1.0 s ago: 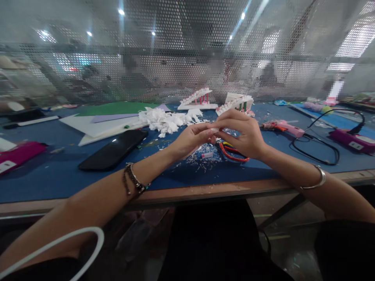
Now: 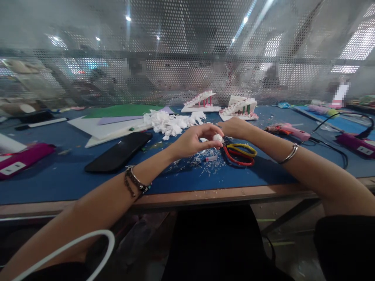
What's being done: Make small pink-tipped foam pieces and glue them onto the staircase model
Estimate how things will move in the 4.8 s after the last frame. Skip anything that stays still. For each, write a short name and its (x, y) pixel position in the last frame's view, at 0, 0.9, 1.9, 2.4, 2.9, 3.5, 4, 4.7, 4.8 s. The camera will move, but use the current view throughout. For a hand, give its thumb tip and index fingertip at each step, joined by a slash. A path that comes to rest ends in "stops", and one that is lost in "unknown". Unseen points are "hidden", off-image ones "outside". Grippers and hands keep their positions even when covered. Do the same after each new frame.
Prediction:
white marker with pink end: (230, 131) (253, 125) (251, 140) (251, 142) (250, 144) (254, 142) (253, 140) (258, 138) (255, 140)
left hand: (221, 146)/(222, 138) (221, 145)/(218, 137) (221, 140)/(223, 133) (217, 129)/(221, 134) (220, 131)/(219, 142) (220, 130)/(219, 139) (220, 130)/(217, 139) (222, 132)/(219, 137) (222, 132)/(218, 138)
right hand: (223, 129)/(220, 132) (240, 120)/(231, 130) (228, 138)/(232, 136) (228, 139)/(228, 137) (227, 143)/(228, 141) (227, 141)/(233, 141) (229, 137)/(235, 138) stops

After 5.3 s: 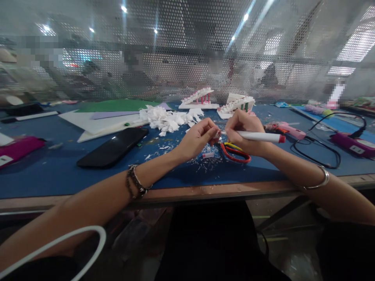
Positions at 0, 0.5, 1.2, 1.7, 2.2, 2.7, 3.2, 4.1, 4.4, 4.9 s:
white marker with pink end: (254, 136) (254, 134) (256, 134) (261, 131) (260, 131) (259, 133) (255, 140) (254, 139) (258, 137) (260, 136)
left hand: (220, 128)/(215, 134) (219, 128)/(215, 133) (220, 130)/(216, 130) (220, 133)/(216, 131) (220, 131)/(220, 126) (219, 130)/(220, 128) (219, 128)/(219, 128) (219, 126)/(221, 129) stops
right hand: (226, 132)/(233, 133) (226, 131)/(234, 132) (228, 130)/(236, 131) (231, 127)/(238, 129) (232, 126)/(239, 128) (231, 129)/(237, 130) (229, 134)/(233, 136) (226, 135)/(231, 134) (230, 134)/(237, 134) (230, 132)/(237, 133)

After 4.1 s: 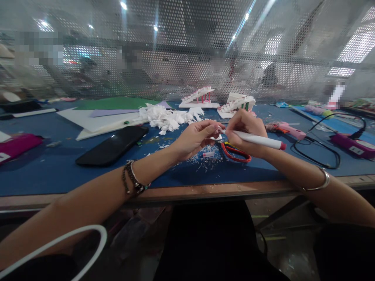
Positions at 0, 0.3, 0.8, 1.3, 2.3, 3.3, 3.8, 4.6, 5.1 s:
small white foam piece: (219, 130) (220, 132) (220, 131) (220, 130) (223, 132) (226, 135) (226, 136) (225, 135) (223, 136)
white marker with pink end: (255, 139) (259, 137) (261, 136) (257, 138) (264, 130) (266, 125) (267, 125) (268, 127) (265, 129)
left hand: (220, 125)/(222, 129) (221, 127)/(221, 130) (219, 127)/(220, 130) (220, 128)/(224, 125) (223, 130)/(224, 133) (225, 135)/(225, 136) (225, 135)/(224, 136) (226, 135)/(224, 137) (224, 130)/(220, 137)
right hand: (226, 134)/(232, 133) (230, 133)/(238, 134) (230, 132)/(237, 132) (227, 134)/(233, 133) (229, 127)/(238, 131) (232, 125)/(241, 131) (231, 127)/(240, 131) stops

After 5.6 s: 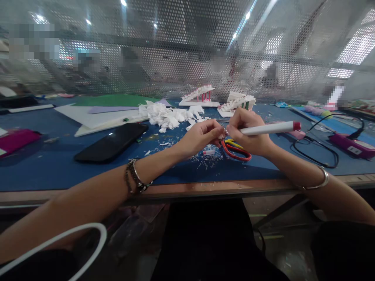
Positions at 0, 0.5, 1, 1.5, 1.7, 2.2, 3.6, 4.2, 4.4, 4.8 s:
left hand: (225, 128)/(220, 136) (225, 129)/(221, 137) (227, 127)/(221, 137) (228, 128)/(221, 136) (227, 127)/(222, 136) (225, 126)/(222, 139) (228, 137)/(222, 150) (228, 138)/(219, 151) stops

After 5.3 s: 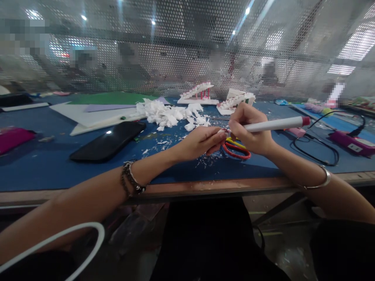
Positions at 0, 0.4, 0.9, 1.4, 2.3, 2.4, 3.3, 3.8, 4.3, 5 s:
small white foam piece: (226, 133) (226, 133) (225, 133) (225, 132) (221, 128) (220, 127) (222, 124) stops
white marker with pink end: (270, 126) (271, 126) (268, 128) (280, 116) (245, 135) (249, 134) (270, 123) (263, 125) stops
left hand: (227, 134)/(215, 148) (227, 134)/(217, 148) (227, 134)/(217, 147) (227, 134)/(216, 148) (220, 123)/(222, 139) (218, 120)/(223, 134) (221, 122)/(226, 126) (222, 125)/(226, 127) stops
right hand: (229, 122)/(238, 129) (229, 122)/(239, 130) (229, 125)/(240, 130) (231, 119)/(241, 125) (224, 134)/(238, 128) (225, 132)/(240, 125) (241, 114)/(230, 121) (234, 120)/(240, 124) stops

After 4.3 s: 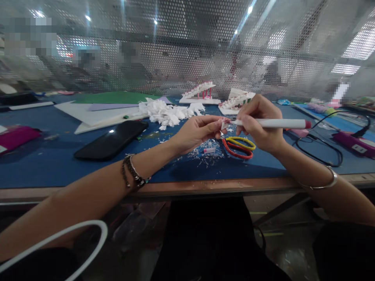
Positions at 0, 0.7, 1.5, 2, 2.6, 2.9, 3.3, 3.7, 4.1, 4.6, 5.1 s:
small white foam piece: (224, 123) (224, 123) (225, 124) (224, 124) (224, 123) (225, 123) (223, 121) (222, 121) (219, 117) (224, 126) (225, 128)
white marker with pink end: (270, 123) (267, 123) (271, 122) (270, 124) (270, 121) (266, 121) (261, 125) (261, 128) (260, 127) (266, 121) (265, 117)
left hand: (225, 124)/(229, 124) (224, 126)/(229, 124) (224, 127)/(228, 125) (225, 129)/(227, 126) (224, 128)/(226, 125) (224, 124)/(225, 129) (223, 121)/(228, 117) (224, 124)/(230, 119) (226, 120)/(225, 120) (228, 129)/(229, 132) (227, 132)/(228, 139)
right hand: (240, 117)/(244, 122) (238, 118)/(243, 123) (242, 116)/(246, 121) (242, 115)/(246, 122) (242, 114)/(244, 121) (238, 114)/(240, 120) (234, 118)/(238, 121) (232, 119)/(236, 123) (232, 120)/(237, 124) (238, 118)/(239, 124) (239, 115)/(240, 123)

